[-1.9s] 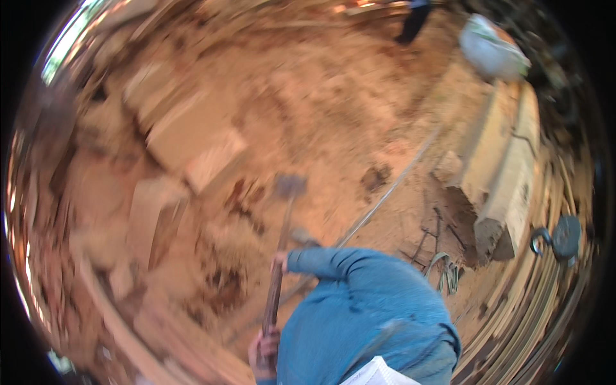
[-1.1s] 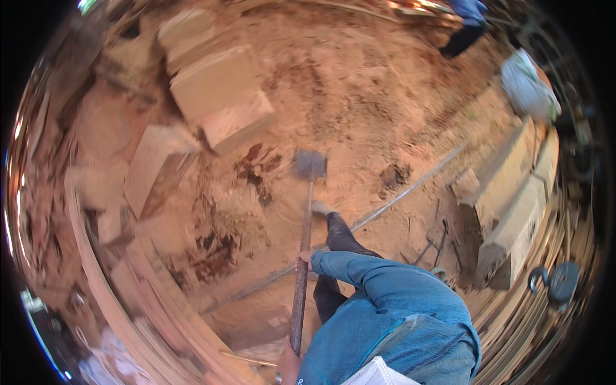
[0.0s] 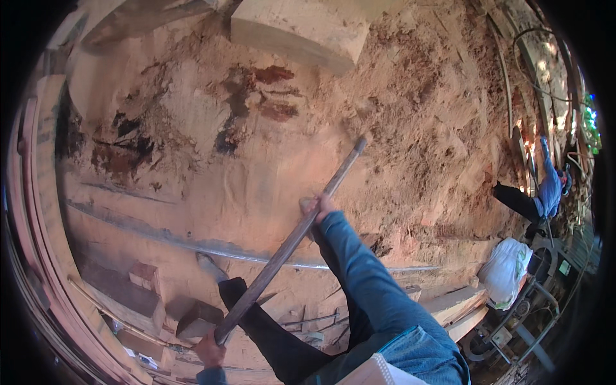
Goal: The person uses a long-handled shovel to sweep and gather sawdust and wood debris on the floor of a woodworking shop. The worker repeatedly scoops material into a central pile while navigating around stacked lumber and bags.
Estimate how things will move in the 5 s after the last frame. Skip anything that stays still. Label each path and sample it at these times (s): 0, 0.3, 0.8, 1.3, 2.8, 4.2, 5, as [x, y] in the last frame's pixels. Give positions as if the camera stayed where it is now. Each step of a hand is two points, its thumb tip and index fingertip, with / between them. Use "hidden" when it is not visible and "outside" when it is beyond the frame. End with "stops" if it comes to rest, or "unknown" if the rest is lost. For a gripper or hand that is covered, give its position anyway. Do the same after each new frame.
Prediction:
long-handled shovel: [297, 234] [299, 246] [298, 263] [221, 350] hidden [141, 336] [208, 335]
left hand: [219, 344]/[213, 332] [225, 343]/[222, 334] [225, 352]/[218, 344] outside unknown
right hand: [312, 195]/[314, 202] [319, 196]/[324, 204] [325, 204]/[330, 213] [248, 265]/[257, 276] unknown

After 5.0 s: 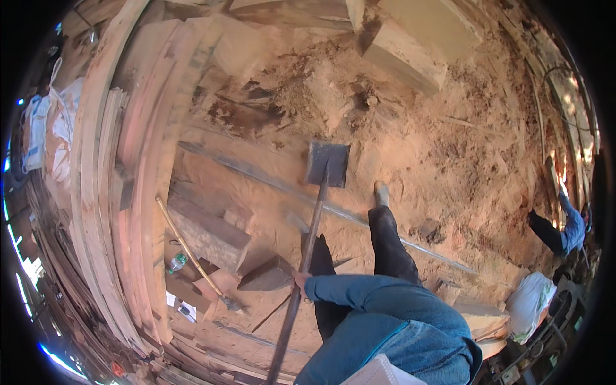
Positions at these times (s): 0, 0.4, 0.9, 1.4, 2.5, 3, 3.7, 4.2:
long-handled shovel: [308, 252] [305, 216] [315, 183] [318, 198] [155, 235] [65, 196] [46, 192] [101, 184]
left hand: outside [288, 351]/[282, 349] [307, 294]/[301, 286] [304, 311]/[299, 308] [190, 339]/[184, 336] [115, 304]/[110, 298] [82, 229]/[83, 219] [203, 309]/[197, 305]
right hand: [290, 268]/[291, 277] [294, 224]/[297, 231] [309, 157]/[313, 162] [313, 175]/[317, 180] [161, 137]/[163, 144] [68, 141]/[68, 140] [51, 188]/[52, 186] [92, 191]/[100, 193]

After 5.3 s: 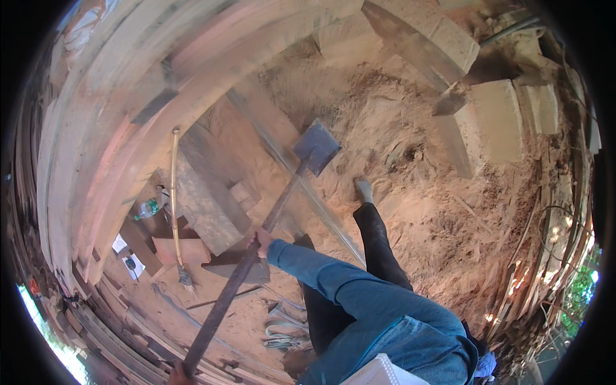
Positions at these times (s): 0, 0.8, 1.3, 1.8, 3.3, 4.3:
long-handled shovel: [262, 236] [323, 193] [332, 189] [337, 190] [181, 198] hidden
left hand: [187, 370]/[182, 362] [263, 300]/[260, 288] [272, 294]/[269, 279] [282, 285]/[280, 274] [172, 338]/[164, 331] [76, 170]/[75, 163]
right hand: [254, 229]/[255, 234] [324, 171]/[328, 175] [334, 171]/[338, 175] [341, 168]/[345, 172] [233, 57]/[237, 66] unknown

